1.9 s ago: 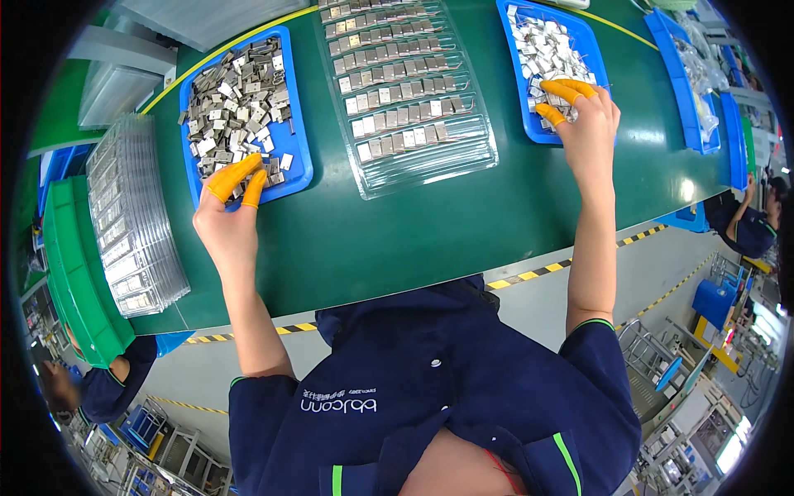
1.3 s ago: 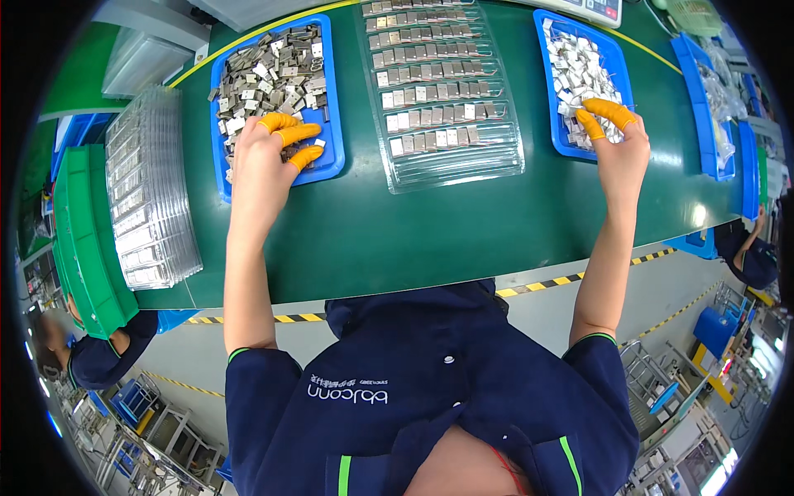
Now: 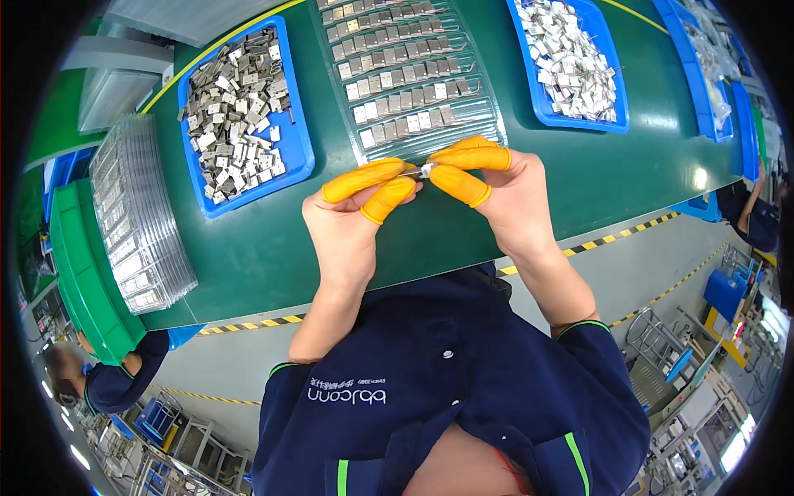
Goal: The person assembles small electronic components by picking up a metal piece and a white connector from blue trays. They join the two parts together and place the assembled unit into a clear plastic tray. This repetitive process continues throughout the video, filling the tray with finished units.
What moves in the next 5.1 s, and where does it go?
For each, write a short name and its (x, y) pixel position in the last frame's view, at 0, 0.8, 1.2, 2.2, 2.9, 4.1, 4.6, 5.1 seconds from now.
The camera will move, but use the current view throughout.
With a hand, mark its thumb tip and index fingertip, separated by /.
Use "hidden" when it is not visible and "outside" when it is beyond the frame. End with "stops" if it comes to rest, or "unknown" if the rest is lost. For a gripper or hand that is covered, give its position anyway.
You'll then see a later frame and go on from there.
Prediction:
small metal shell: (411, 172) (448, 204) (452, 173) (458, 112) stops
small metal shell: hidden hidden hidden hidden hidden hidden (334, 135) (425, 155)
white connector with wire: hidden hidden hidden hidden hidden (595, 59) (573, 72) (449, 150)
left hand: (403, 189)/(395, 165) (433, 211)/(434, 187) (449, 170)/(438, 116) (339, 166)/(328, 135) (446, 190)/(450, 132) (279, 142)/(271, 127) (338, 150)/(327, 126) (416, 167)/(411, 144)
right hand: (436, 185)/(434, 165) (454, 214)/(455, 191) (485, 128)/(488, 119) (491, 131)/(495, 114) (518, 104)/(520, 88) (600, 68)/(604, 53) (570, 90)/(582, 73) (476, 156)/(470, 132)

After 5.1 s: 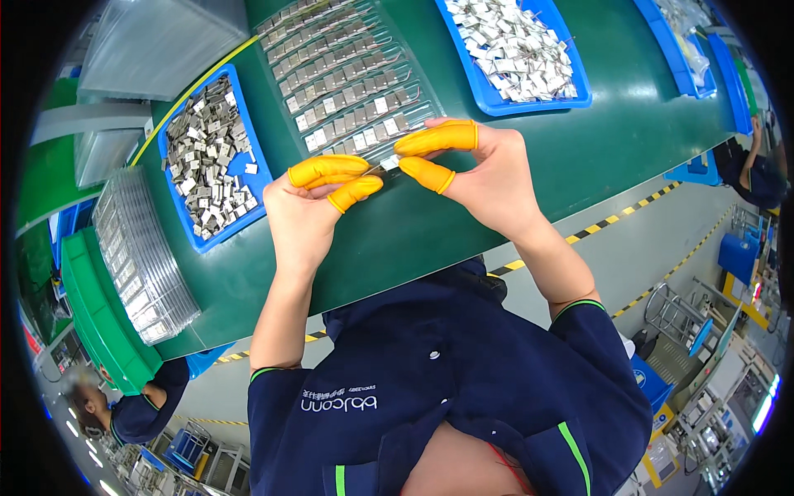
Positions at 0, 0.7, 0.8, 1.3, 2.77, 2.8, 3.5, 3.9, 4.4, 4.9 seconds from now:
small metal shell: (373, 170) (402, 211) (398, 199) (386, 172) (401, 123) (401, 122) (413, 119) stops
left hand: (366, 183)/(358, 162) (389, 219)/(386, 197) (388, 202)/(383, 182) (380, 182)/(385, 172) (387, 121)/(396, 122) (386, 122)/(394, 121) (386, 156)/(401, 135) (404, 166)/(410, 132) (407, 167)/(411, 129) (270, 186)/(262, 157)
right hand: (417, 163)/(406, 141) (418, 223)/(406, 199) (417, 213)/(409, 189) (410, 195)/(410, 175) (427, 135)/(424, 117) (428, 131)/(425, 114) (445, 127)/(440, 116) (448, 124)/(437, 113) (466, 102)/(461, 86) (501, 67)/(512, 40)

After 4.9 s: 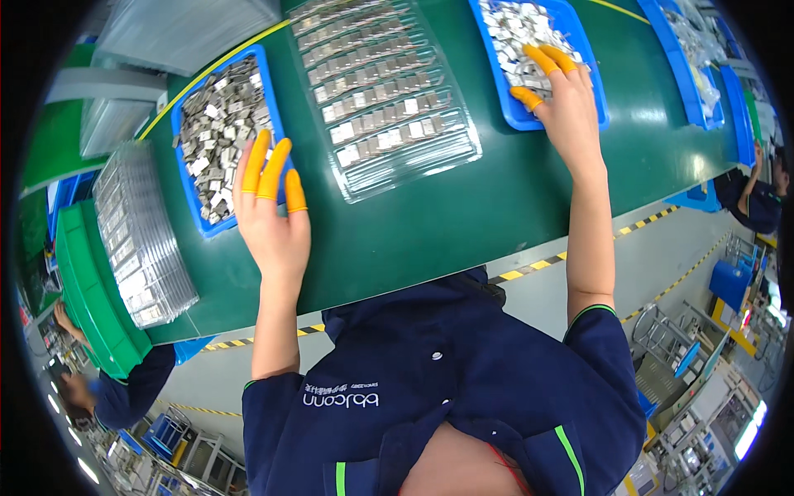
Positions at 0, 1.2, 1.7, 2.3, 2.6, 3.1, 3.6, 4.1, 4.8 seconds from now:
small metal shell: hidden (280, 159) (326, 170) (392, 254) (359, 199) (354, 179) hidden hidden hidden
white connector with wire: hidden (370, 134) (341, 164) hidden hidden hidden hidden hidden hidden
left hand: (287, 176)/(284, 145) (278, 178)/(267, 153) (323, 186)/(310, 166) (385, 257)/(383, 237) (349, 218)/(343, 200) (297, 212)/(285, 198) (389, 227)/(355, 184) (392, 226)/(359, 179) (393, 218)/(364, 167)
right hand: (525, 83)/(538, 58) (382, 140)/(375, 106) (357, 175)/(352, 149) (402, 262)/(391, 240) (384, 205)/(380, 189) (383, 184)/(372, 170) (378, 183)/(360, 159) (388, 175)/(380, 151) (418, 167)/(414, 142)

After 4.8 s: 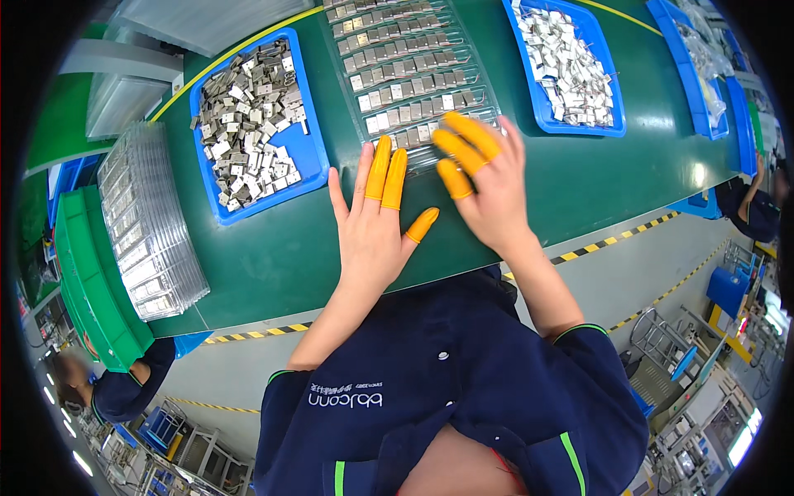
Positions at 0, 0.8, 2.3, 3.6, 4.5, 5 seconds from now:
small metal shell: hidden hidden (312, 118) (391, 153) (410, 187) (400, 163)
white connector with wire: hidden hidden (582, 48) (403, 145) hidden hidden
left hand: (423, 210)/(399, 157) (361, 218)/(375, 195) (304, 135)/(299, 112) (385, 169)/(380, 149) (397, 194)/(397, 172) (308, 138)/(307, 118)
right hand: (453, 161)/(452, 137) (567, 116)/(583, 94) (584, 49)/(586, 34) (420, 149)/(418, 133) (416, 185)/(409, 171) (425, 169)/(422, 162)

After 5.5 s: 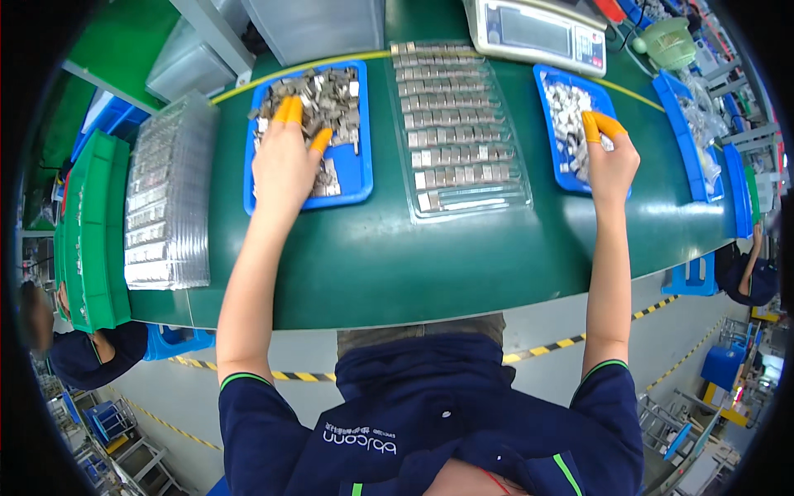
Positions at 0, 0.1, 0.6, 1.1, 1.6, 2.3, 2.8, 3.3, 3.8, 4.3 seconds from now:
small metal shell: hidden hidden hidden (380, 130) (424, 182) (402, 162) (422, 182) (426, 182) (429, 187) (435, 203)
white connector with wire: hidden hidden hidden (577, 106) (482, 138) (478, 142) (448, 170) (443, 179) (442, 185) (446, 204)
left hand: (323, 131)/(296, 102) (326, 135)/(308, 113) (311, 122)/(311, 106) (365, 142)/(370, 119) (407, 182)/(416, 169) (392, 166)/(393, 141) (416, 197)/(413, 168) (418, 200)/(415, 178) (419, 201)/(415, 181) (421, 216)/(421, 196)
right hand: (578, 128)/(587, 117) (584, 127)/(595, 115) (589, 140)/(594, 132) (576, 114)/(576, 95) (486, 147)/(484, 134) (479, 150)/(464, 136) (458, 177)/(452, 160) (453, 187)/(449, 171) (454, 191)/(452, 175) (452, 207)/(439, 188)

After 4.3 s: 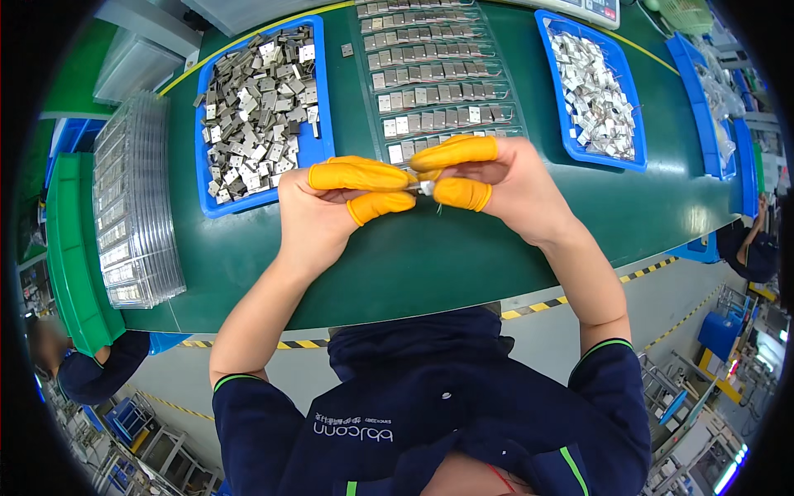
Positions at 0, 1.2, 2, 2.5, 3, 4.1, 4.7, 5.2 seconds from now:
small metal shell: (413, 186) (408, 197) (421, 225) (428, 173) stops
small metal shell: hidden hidden hidden hidden hidden (349, 46) (363, 46) (392, 94)
left hand: (398, 202)/(396, 177) (406, 212)/(413, 214) (414, 243)/(430, 232) (369, 243)/(397, 238) (334, 120)/(334, 94) (346, 51)/(336, 37) (355, 50)/(352, 36) (377, 101)/(382, 78)
right hand: (434, 191)/(418, 166) (437, 225)/(426, 191) (447, 240)/(451, 229) (451, 186)/(452, 174) (718, 425)/(685, 439) (706, 278)/(724, 252) (569, 93)/(570, 79) (594, 53)/(597, 36)

